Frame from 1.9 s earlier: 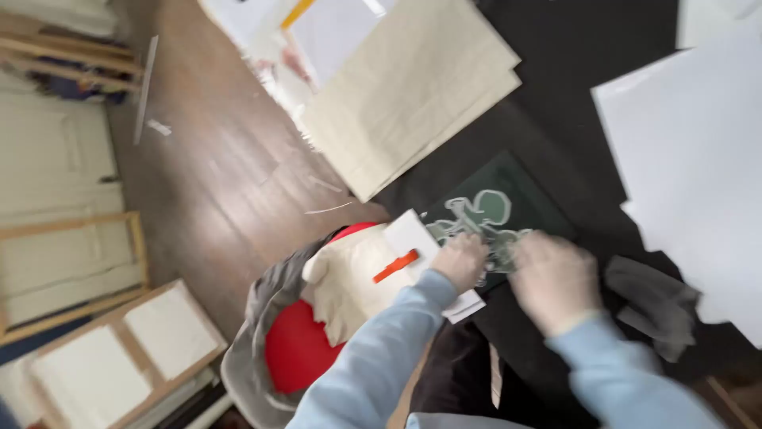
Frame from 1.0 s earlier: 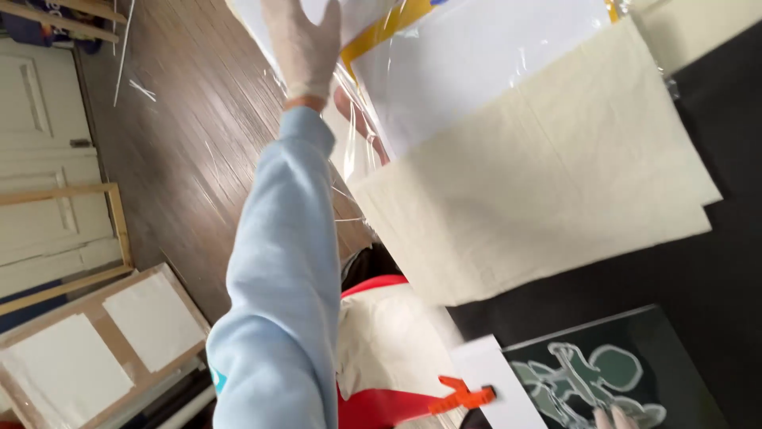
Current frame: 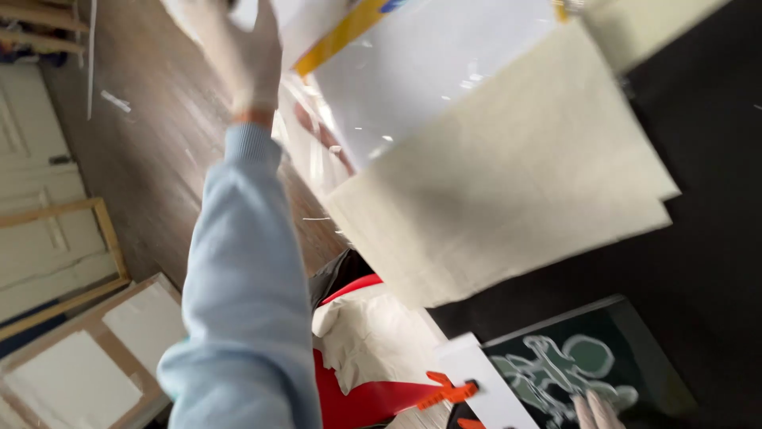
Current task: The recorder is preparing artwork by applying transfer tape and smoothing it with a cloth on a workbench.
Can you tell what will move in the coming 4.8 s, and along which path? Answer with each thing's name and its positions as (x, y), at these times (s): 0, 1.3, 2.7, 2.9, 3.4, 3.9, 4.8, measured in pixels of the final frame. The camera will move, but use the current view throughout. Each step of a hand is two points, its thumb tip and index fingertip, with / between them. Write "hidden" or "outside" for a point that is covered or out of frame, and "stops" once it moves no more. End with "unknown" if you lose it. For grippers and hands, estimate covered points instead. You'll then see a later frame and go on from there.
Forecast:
orange spring clamp: (450, 390) (450, 390) (437, 377) (426, 365) (535, 334) hidden hidden
orange spring clamp: (470, 423) (470, 423) (470, 423) (470, 423) (470, 423) (470, 423) (488, 415)
left hand: (276, 21)/outside (489, 389)/(494, 370) (436, 387)/(428, 376) (429, 376)/(418, 370) (513, 339)/(510, 305) outside/(736, 238) outside/(475, 419)
right hand: (570, 421)/(579, 397) outside/(606, 419) outside/(587, 404) outside/(584, 404) outside/(588, 406) outside/(591, 406) outside/(583, 403)

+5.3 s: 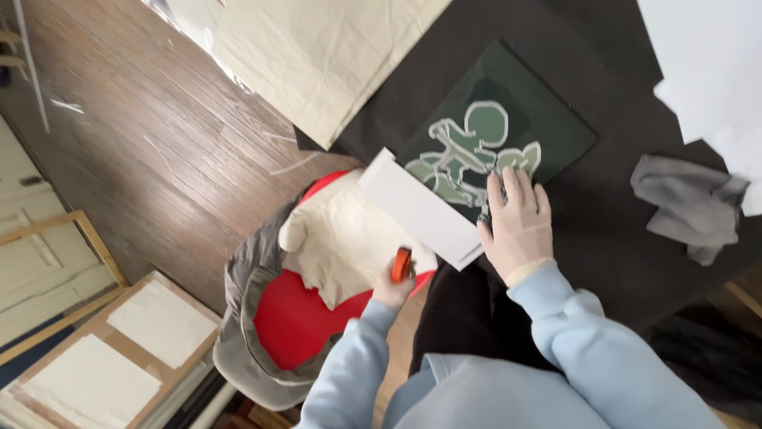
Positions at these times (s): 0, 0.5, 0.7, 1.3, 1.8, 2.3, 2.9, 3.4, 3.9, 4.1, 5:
orange spring clamp: (402, 265) outside outside (604, 11) stops
white card strip: (421, 211) (421, 211) (421, 211) (421, 211) (425, 217) (433, 210) (422, 203) (389, 199) (362, 307) (315, 305) hidden
white card strip: (470, 257) (470, 257) (470, 257) (470, 257) (469, 265) (474, 266) (417, 248) (431, 257) (417, 301) (377, 296) hidden
left hand: (413, 278)/(410, 263) (572, 40)/outside outside (376, 200)/(381, 191) (378, 189)/(373, 181) (374, 198)/(372, 191) (374, 212)/(373, 210) (366, 249)/(367, 251) (357, 347)/(354, 334) (318, 344)/(314, 320) (411, 46)/(371, 15)
right hand: (481, 218)/(496, 173) (482, 217)/(501, 171) (478, 223)/(495, 180) (488, 230)/(501, 181) (487, 228)/(505, 180) stops

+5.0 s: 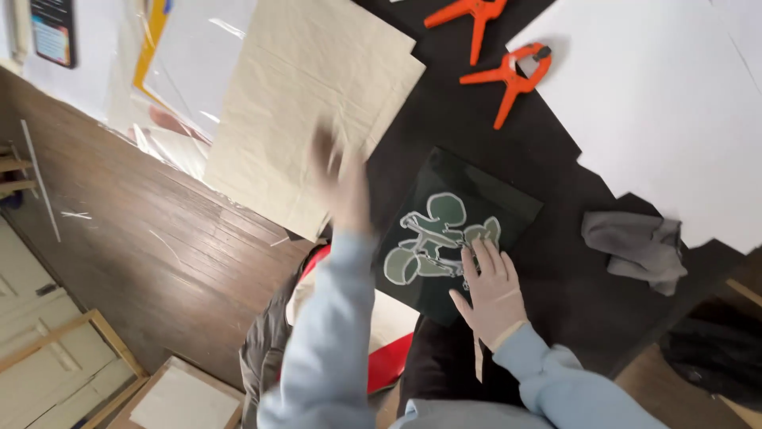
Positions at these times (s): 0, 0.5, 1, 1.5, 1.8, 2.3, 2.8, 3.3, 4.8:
dark green art print with white back: (450, 236) (454, 226) (456, 219) (456, 229) (465, 258) (535, 189) (540, 184) (538, 183) (567, 185)
grid-printed backing sheet: hidden hidden hidden hidden (408, 265) (426, 231) (426, 227) (421, 231) (457, 245)
left hand: (358, 146)/(319, 127) (415, 302)/(400, 285) (412, 301)/(396, 281) (410, 316)/(398, 298) (432, 276)/(438, 268) (477, 187)/(476, 189) (475, 177)/(476, 175) (476, 177)/(477, 178) (452, 268)/(452, 275)
right hand: (452, 287)/(468, 245) (455, 294)/(460, 257) (431, 309)/(430, 272) (433, 324)/(431, 294) (505, 306)/(504, 300) (643, 225)/(635, 207) (666, 211)/(653, 193) (671, 218)/(663, 194) (685, 205)/(693, 187)

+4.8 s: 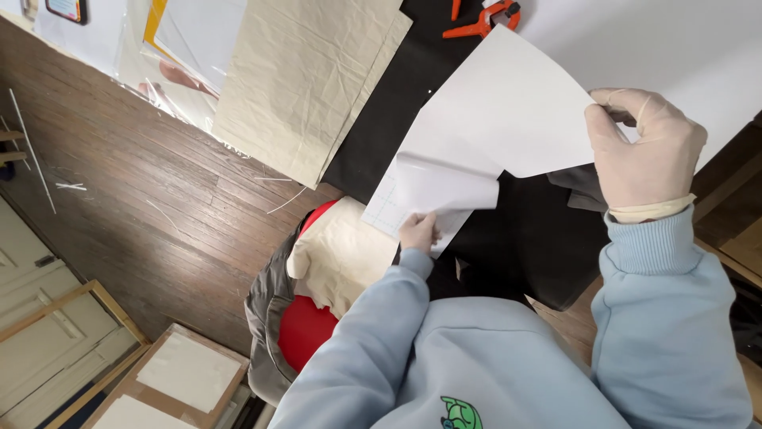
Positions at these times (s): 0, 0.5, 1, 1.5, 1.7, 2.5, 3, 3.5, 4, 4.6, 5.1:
dark green art print with white back: (514, 105) (500, 104) (515, 106) (501, 123) (500, 130) (491, 143) (484, 146) (483, 146) (484, 148) (492, 144) (491, 145)
grid-printed backing sheet: (438, 193) (410, 226) (413, 220) (415, 218) (413, 223) (416, 232) (421, 218) (420, 228) (424, 236) (423, 232) (421, 226)
left hand: (433, 213)/(434, 220) (386, 259)/(382, 265) (379, 250)/(381, 240) (387, 251)/(367, 237) (387, 258)/(351, 225) (381, 247)/(363, 241) (380, 227)/(381, 232) (383, 250)/(382, 233) (389, 236)/(375, 235) (386, 237)/(373, 223) (387, 245)/(379, 217)
right hand: (595, 110)/(600, 94) (596, 110)/(599, 97) (606, 117)/(607, 105) (596, 131)/(593, 117) (585, 137)/(585, 124) (579, 148)/(580, 134) (570, 150)/(572, 135) (567, 151)/(567, 137) stops

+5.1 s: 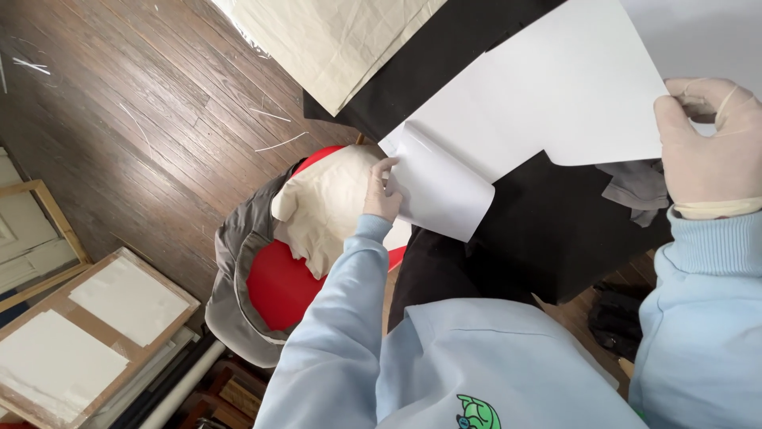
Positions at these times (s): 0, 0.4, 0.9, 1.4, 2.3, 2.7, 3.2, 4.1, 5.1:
dark green art print with white back: (577, 83) (576, 86) (575, 85) (577, 89) (578, 86) (575, 88) (573, 97) (578, 102) (586, 102)
grid-printed backing sheet: (441, 182) (442, 178) (436, 195) (432, 199) (430, 193) (424, 195) (419, 205) (413, 206) (384, 238)
left hand: (398, 194)/(398, 161) (411, 179)/(397, 163) (399, 188)/(389, 167) (396, 198)/(382, 155) (400, 173)/(385, 163) (387, 182)/(380, 178) (379, 192)/(371, 189) (386, 236)/(380, 215) (360, 294)/(355, 269)

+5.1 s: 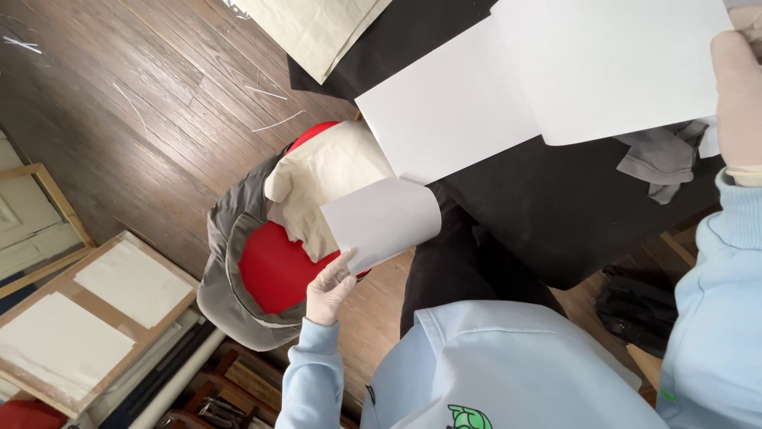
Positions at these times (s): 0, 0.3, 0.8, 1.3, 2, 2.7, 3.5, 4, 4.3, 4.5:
dark green art print with white back: (605, 66) (609, 61) (609, 65) (643, 52) (646, 25) (647, 18) (630, 19) (588, 16) (574, 7) (583, 26)
grid-printed backing sheet: (382, 222) (369, 233) hidden outside outside stops
plain white paper sheet: hidden hidden hidden outside outside outside outside (582, 22) (630, 8) (621, 28)
left hand: (355, 280)/(350, 254) (337, 292)/(334, 264) unknown
right hand: (722, 56)/(721, 39) (729, 57)/(724, 43) (675, 75)/(680, 57) (654, 80)/(660, 70) (644, 81)/(661, 61) (643, 84)/(658, 65) (620, 101)/(644, 78) (621, 93)/(640, 80) (605, 103)/(623, 87) (606, 123)/(624, 97)

